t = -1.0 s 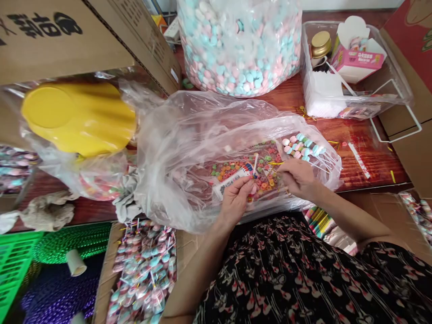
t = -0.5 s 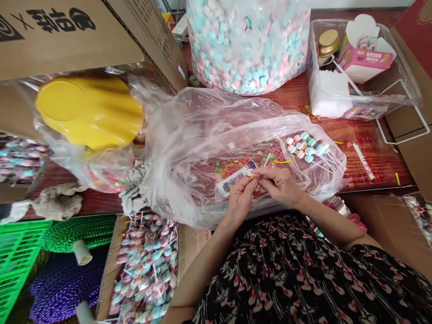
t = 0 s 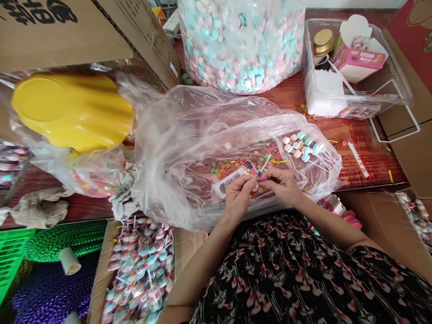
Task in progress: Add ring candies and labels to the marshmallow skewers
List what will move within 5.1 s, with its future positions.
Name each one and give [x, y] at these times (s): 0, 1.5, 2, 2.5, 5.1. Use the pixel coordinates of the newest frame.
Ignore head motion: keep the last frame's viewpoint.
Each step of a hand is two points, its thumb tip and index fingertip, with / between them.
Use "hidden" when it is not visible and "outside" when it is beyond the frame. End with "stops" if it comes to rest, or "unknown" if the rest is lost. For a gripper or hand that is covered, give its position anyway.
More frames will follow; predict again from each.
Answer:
wrapped marshmallow skewer: [256, 184] [248, 185] [219, 199] hidden hidden
marshmallow skewer with ring candies: [297, 153] [297, 153] [297, 153] [297, 153] [312, 150]
clear printed candy sleeve: hidden hidden hidden [237, 181] [242, 171]
left hand: [256, 179]/[258, 186] [259, 212]/[257, 204] [230, 205]/[235, 192] unknown
right hand: [260, 183]/[263, 185] [249, 179]/[249, 182] [225, 201]/[225, 201] [313, 175]/[307, 175] [342, 150]/[340, 153]

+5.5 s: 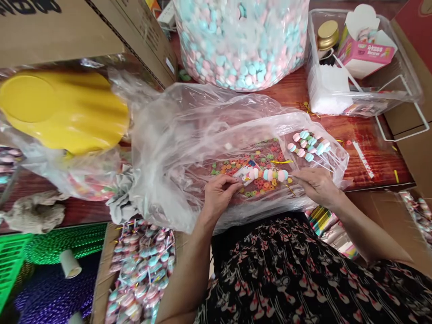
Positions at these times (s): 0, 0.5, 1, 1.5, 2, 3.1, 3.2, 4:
marshmallow skewer with ring candies: [268, 175] [271, 175] [267, 183] [259, 181] [267, 183] [266, 189] stops
clear printed candy sleeve: [242, 176] [242, 175] [244, 177] [243, 181] [251, 188] [257, 191] stops
left hand: [241, 183]/[238, 185] [242, 184]/[238, 185] [243, 186]/[239, 188] [246, 187]/[242, 175] [265, 205]/[255, 191] [275, 200]/[260, 192] [277, 202]/[265, 193] [277, 203]/[268, 197]
right hand: [295, 179]/[286, 179] [299, 179]/[290, 178] [300, 177]/[291, 180] [287, 178]/[279, 177] [299, 178]/[286, 174] [288, 182]/[287, 185] [285, 184]/[283, 186] [281, 186]/[281, 185]

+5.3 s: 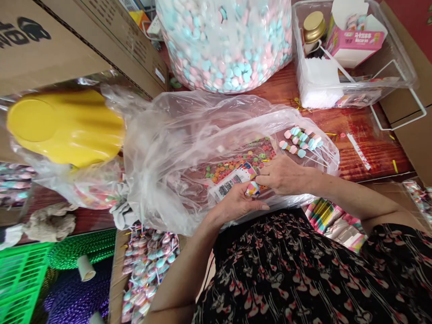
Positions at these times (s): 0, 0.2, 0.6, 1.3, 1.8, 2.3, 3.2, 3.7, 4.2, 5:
marshmallow skewer with ring candies: [250, 190] [251, 192] [245, 184] [247, 190] [245, 190] [239, 185] [243, 190] stops
clear printed candy sleeve: [249, 191] [250, 192] [242, 185] [244, 191] [244, 191] [238, 185] [242, 192] stops
left hand: [268, 208]/[267, 193] [270, 204]/[267, 190] [255, 189]/[249, 187] [257, 194]/[248, 193] [261, 200]/[251, 194] [249, 193]/[238, 184] [257, 207]/[248, 195] [256, 205]/[249, 198] [253, 194]/[240, 194] [257, 199]/[241, 195]
right hand: [264, 182]/[264, 184] [261, 193]/[264, 191] [270, 178]/[267, 180] [263, 187]/[263, 187] [255, 191]/[260, 192] [268, 175]/[267, 177] [260, 173]/[259, 175] [258, 191]/[262, 192] [259, 189]/[256, 192] [253, 197]/[253, 197]

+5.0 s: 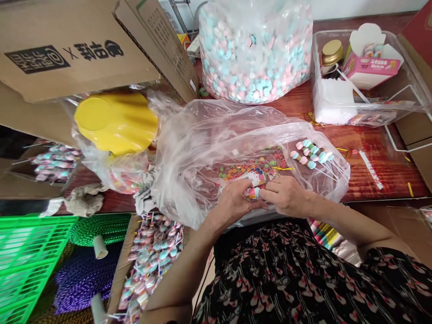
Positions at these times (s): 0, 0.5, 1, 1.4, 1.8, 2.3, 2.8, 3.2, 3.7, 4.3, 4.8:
marshmallow skewer with ring candies: [252, 193] [250, 190] [249, 186] [235, 197] [229, 206] [227, 207] [226, 209] [230, 204] [253, 200] [252, 205] [250, 210]
clear printed candy sleeve: [251, 193] [250, 190] [248, 186] [233, 197] [228, 207] [227, 207] [225, 209] [230, 204] [253, 200] [252, 205] [250, 210]
left hand: [265, 202]/[251, 196] [256, 190]/[251, 193] [258, 195]/[250, 181] [252, 208]/[246, 216] [243, 217]/[243, 228] [239, 217]/[238, 223] [241, 219]/[243, 222] [247, 219]/[249, 216] [252, 198]/[252, 198] [247, 196]/[256, 195] [248, 190]/[253, 193]
right hand: [263, 198]/[262, 198] [259, 193]/[257, 197] [267, 188]/[265, 189] [267, 210]/[260, 212] [262, 220]/[256, 225] [259, 223]/[259, 228] [258, 218]/[259, 223] [259, 208]/[257, 212] [259, 194]/[253, 194] [253, 190]/[247, 192] [256, 188]/[245, 186]

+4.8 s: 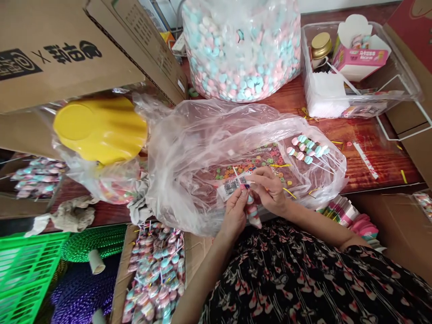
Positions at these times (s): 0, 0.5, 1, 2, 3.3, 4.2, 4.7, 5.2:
marshmallow skewer with ring candies: [252, 210] [249, 219] [259, 183] [258, 190] [262, 220] [232, 232] [192, 243] hidden
clear printed candy sleeve: [252, 210] [249, 219] [259, 183] [258, 190] [262, 220] [232, 232] [192, 243] hidden
gold twist tie: [290, 193] [287, 189] [284, 186] [257, 181] hidden hidden hidden hidden
left hand: [248, 190]/[253, 193] [265, 208]/[262, 217] [260, 188]/[260, 187] [258, 184]/[262, 183] [265, 229]/[259, 227] [233, 208]/[225, 177] [198, 250]/[196, 243] [222, 220]/[226, 209]
right hand: [256, 188]/[245, 186] [263, 201]/[264, 203] [282, 172]/[281, 177] [261, 183]/[251, 185] [266, 220]/[268, 220] [232, 210]/[238, 204] [195, 243]/[198, 241] unknown

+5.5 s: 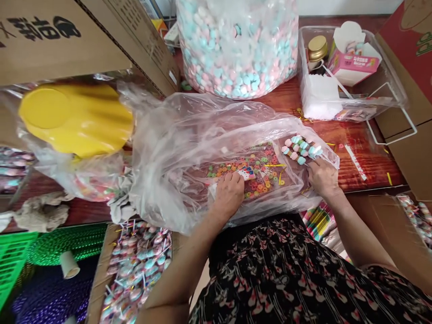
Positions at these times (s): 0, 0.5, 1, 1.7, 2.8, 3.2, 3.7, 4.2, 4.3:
marshmallow skewer with ring candies: [294, 156] [280, 162] [263, 173] [252, 180] [254, 191] [256, 197] [252, 195] [247, 190] [249, 191]
clear printed candy sleeve: [235, 178] [238, 175] [238, 175] [237, 179] [248, 193] [253, 201] [253, 195] [243, 192] [245, 193]
left hand: [240, 184]/[242, 182] [239, 181]/[241, 183] [237, 182]/[240, 183] [240, 186]/[241, 184] [263, 205]/[251, 194] [264, 220]/[253, 211] [270, 207]/[267, 193] [248, 195]/[242, 195] [253, 197]/[243, 197]
right hand: [311, 167]/[310, 169] [304, 174]/[300, 172] [288, 177]/[285, 177] [282, 177]/[275, 179] [275, 185]/[272, 186] [275, 182]/[274, 183] [259, 199]/[260, 195] [270, 186]/[270, 188] [267, 188]/[269, 189]

